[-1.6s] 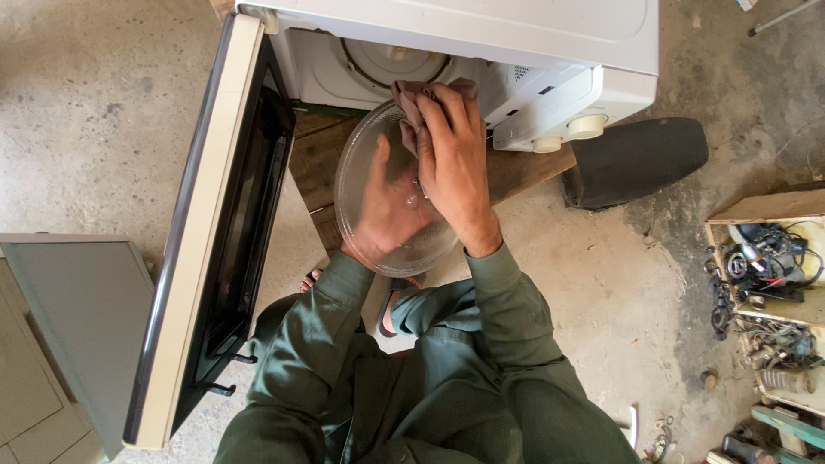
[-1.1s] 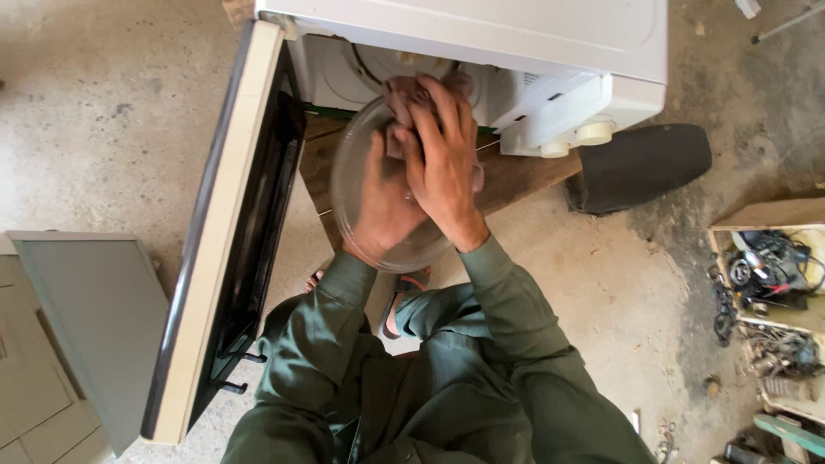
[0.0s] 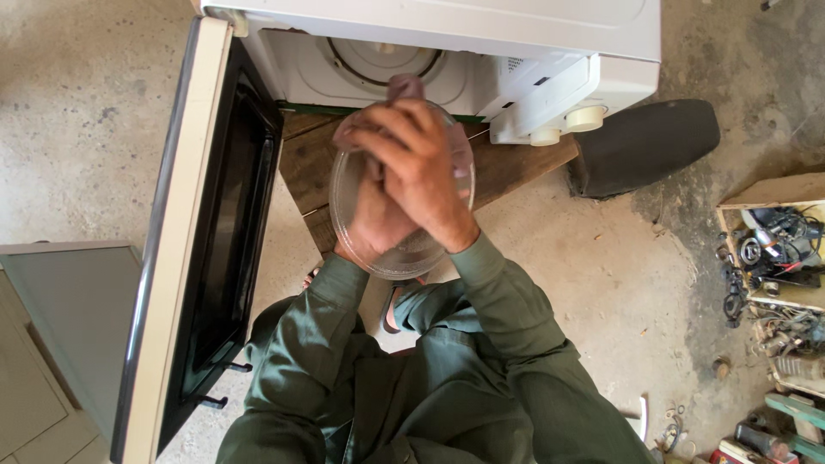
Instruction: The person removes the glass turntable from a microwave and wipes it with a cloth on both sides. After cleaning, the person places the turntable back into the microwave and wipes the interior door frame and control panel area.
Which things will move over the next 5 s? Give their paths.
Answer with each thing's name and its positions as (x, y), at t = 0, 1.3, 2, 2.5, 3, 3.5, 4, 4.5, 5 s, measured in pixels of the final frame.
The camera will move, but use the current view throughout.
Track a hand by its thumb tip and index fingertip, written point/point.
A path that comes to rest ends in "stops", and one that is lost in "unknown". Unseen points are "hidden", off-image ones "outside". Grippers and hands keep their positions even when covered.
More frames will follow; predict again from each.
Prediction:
round glass turntable plate: (402, 188) (392, 178) (375, 163) (376, 165) (387, 176) stops
mauve cleaning cloth: (393, 129) (366, 184) (389, 228) (389, 225) (391, 178) (391, 148) (406, 131) (409, 124) (399, 143)
left hand: (375, 144)/(431, 140) (335, 160)/(353, 136) (321, 133)/(376, 97) (335, 144)/(388, 106) (346, 143)/(403, 118) (349, 142)/(400, 124) (357, 135)/(416, 121) (362, 137)/(425, 133) (352, 132)/(409, 120)
right hand: (365, 150)/(355, 136) (336, 196)/(329, 182) (364, 253)/(362, 241) (353, 243)/(356, 232) (347, 187)/(352, 173) (387, 149)/(369, 126) (396, 126)/(390, 101) (393, 115)/(387, 99) (388, 138)/(374, 120)

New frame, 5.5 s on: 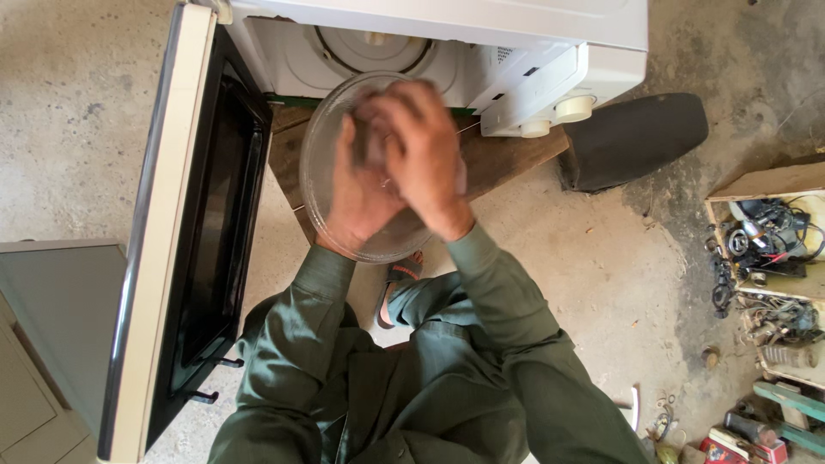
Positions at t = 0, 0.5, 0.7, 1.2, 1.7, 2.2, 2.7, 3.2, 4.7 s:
round glass turntable plate: (380, 168) (365, 160) (353, 152) (341, 144) (340, 145) (339, 144) (354, 152) (365, 159) (390, 174)
mauve cleaning cloth: (393, 131) (423, 113) (422, 120) (391, 203) (413, 188) (433, 175) (442, 155) (463, 158) (442, 117)
left hand: (340, 122)/(399, 109) (310, 113)/(383, 86) (292, 113)/(362, 74) (272, 122)/(337, 71) (274, 123)/(336, 71) (272, 122)/(341, 68) (289, 117)/(365, 73) (302, 115)/(388, 84) (343, 118)/(426, 104)
right hand: (382, 122)/(372, 106) (418, 91)/(412, 66) (422, 101)/(419, 74) (380, 200)/(410, 175) (401, 195)/(415, 160) (425, 155)/(440, 132) (449, 123)/(449, 106) (461, 110)/(460, 108) (440, 98)/(436, 90)

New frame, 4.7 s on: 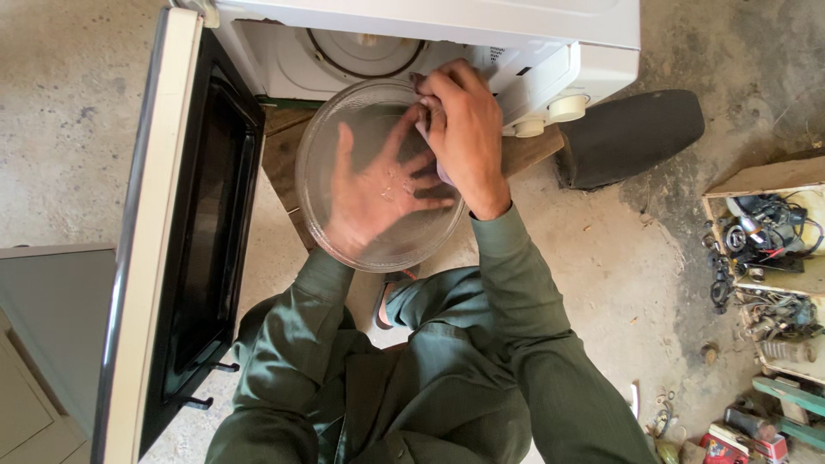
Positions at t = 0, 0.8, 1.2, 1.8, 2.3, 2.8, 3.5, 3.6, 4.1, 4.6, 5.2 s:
round glass turntable plate: (384, 175) (387, 177) (392, 179) (388, 175) (383, 171) (353, 147) (346, 145) stops
mauve cleaning cloth: (434, 116) (450, 125) (433, 118) (415, 107) (371, 126) (387, 225) (378, 230) (366, 226) (392, 213) (405, 207) (412, 197)
left hand: (335, 120)/(418, 103) (345, 125)/(423, 111) (354, 124)/(429, 118) (351, 123)/(427, 122) (341, 136)/(389, 116) (291, 113)/(369, 76) (281, 120)/(349, 76) (284, 120)/(352, 74) (281, 122)/(352, 72) (280, 121)/(349, 76) (275, 121)/(343, 72)
right hand: (431, 98)/(427, 90) (444, 120)/(448, 98) (425, 119)/(428, 94) (422, 105)/(414, 94) (339, 149)/(333, 118) (359, 260)/(350, 240) (357, 251)/(361, 222) (337, 258)/(340, 229) (385, 231)/(380, 220) (401, 218)/(399, 207) (407, 198)/(404, 200)

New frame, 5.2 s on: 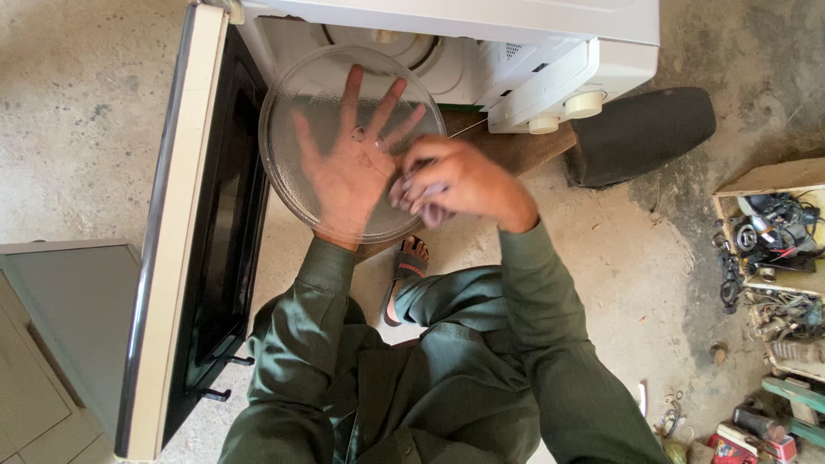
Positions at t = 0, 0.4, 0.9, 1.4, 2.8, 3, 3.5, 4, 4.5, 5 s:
round glass turntable plate: (353, 144) (356, 146) (353, 146) (358, 148) (397, 168) (398, 170) (403, 172) (400, 171) (375, 150) (375, 154)
mauve cleaning cloth: (420, 196) (411, 208) (413, 209) (436, 196) (414, 121) (434, 112) (395, 129) (378, 151) (399, 224) (399, 218)
left hand: (286, 119)/(354, 72) (287, 119)/(358, 72) (288, 120)/(358, 73) (292, 117)/(363, 74) (350, 123)/(428, 111) (352, 127)/(422, 114) (367, 159)/(352, 145) (360, 151)/(355, 134) (314, 110)/(390, 82) (313, 114)/(391, 83)
right hand: (415, 197)/(412, 199) (415, 211)/(406, 207) (421, 214)/(415, 211) (431, 197)/(426, 195) (407, 122)/(402, 109) (428, 96)/(425, 85) (377, 137)/(375, 122) (356, 151)/(360, 143) (385, 245)/(370, 240) (377, 238)/(373, 229)

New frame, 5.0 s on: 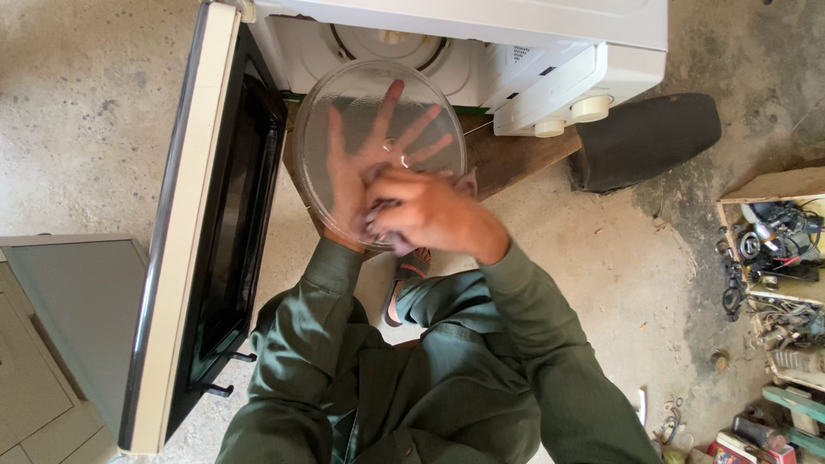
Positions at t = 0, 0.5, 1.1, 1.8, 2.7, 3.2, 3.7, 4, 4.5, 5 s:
round glass turntable plate: (382, 155) (373, 153) (381, 156) (386, 159) (380, 158) (385, 159) (367, 149) (365, 148) (390, 158) (394, 159)
mauve cleaning cloth: (405, 219) (416, 196) (417, 135) (431, 132) (412, 167) (409, 155) (396, 207) (392, 207) (370, 167) (340, 115)
left hand: (321, 114)/(399, 84) (310, 112)/(387, 80) (324, 114)/(397, 83) (328, 112)/(404, 88) (324, 114)/(401, 85) (332, 114)/(406, 90) (309, 115)/(376, 76) (304, 116)/(370, 74) (338, 138)/(406, 103) (327, 133)/(387, 88)
right hand: (382, 239)/(378, 230) (400, 206)/(399, 197) (399, 157)/(386, 150) (409, 162)/(410, 155) (398, 169)/(389, 158) (395, 140)/(395, 131) (393, 186)/(394, 175) (388, 185)/(394, 177) (338, 200)/(339, 156) (312, 176)/(302, 134)

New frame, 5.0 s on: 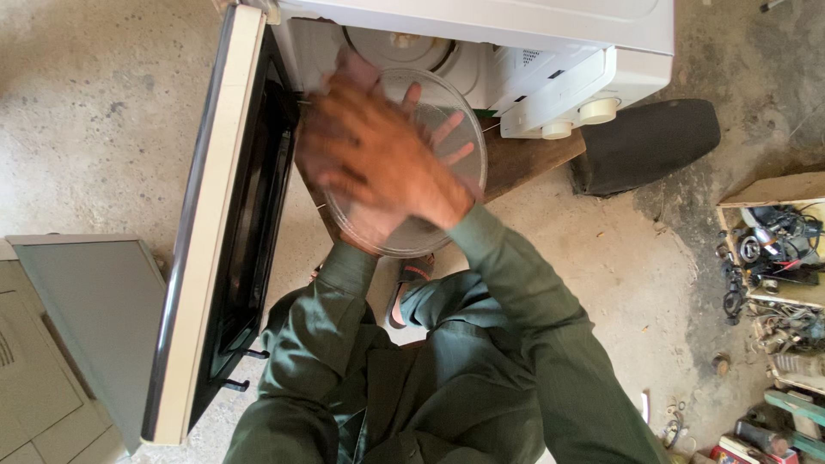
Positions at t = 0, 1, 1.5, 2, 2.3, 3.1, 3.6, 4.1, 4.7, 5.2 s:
round glass turntable plate: (401, 160) (382, 153) (385, 154) (467, 181) (467, 182) (419, 168) (416, 168) (401, 159) (411, 162) (396, 156)
mauve cleaning cloth: (348, 116) (385, 209) (432, 213) (536, 253) (536, 206) (450, 174) (390, 141) (449, 169) (394, 140) (456, 174)
left hand: (335, 134)/(394, 90) (320, 111)/(381, 67) (327, 120)/(394, 89) (366, 118)/(441, 128) (364, 131)/(459, 119) (372, 133)/(441, 114) (355, 160)/(353, 105) (342, 131)/(403, 98) (337, 152)/(359, 96) (337, 129)/(397, 93)
right hand: (320, 176)/(310, 135) (332, 248)/(354, 188) (406, 218)/(402, 193) (523, 231)/(551, 212) (538, 177)/(553, 168) (419, 210)/(435, 151) (359, 153)/(350, 103) (421, 177)/(421, 133) (358, 141)/(350, 91) (430, 166)/(443, 124)

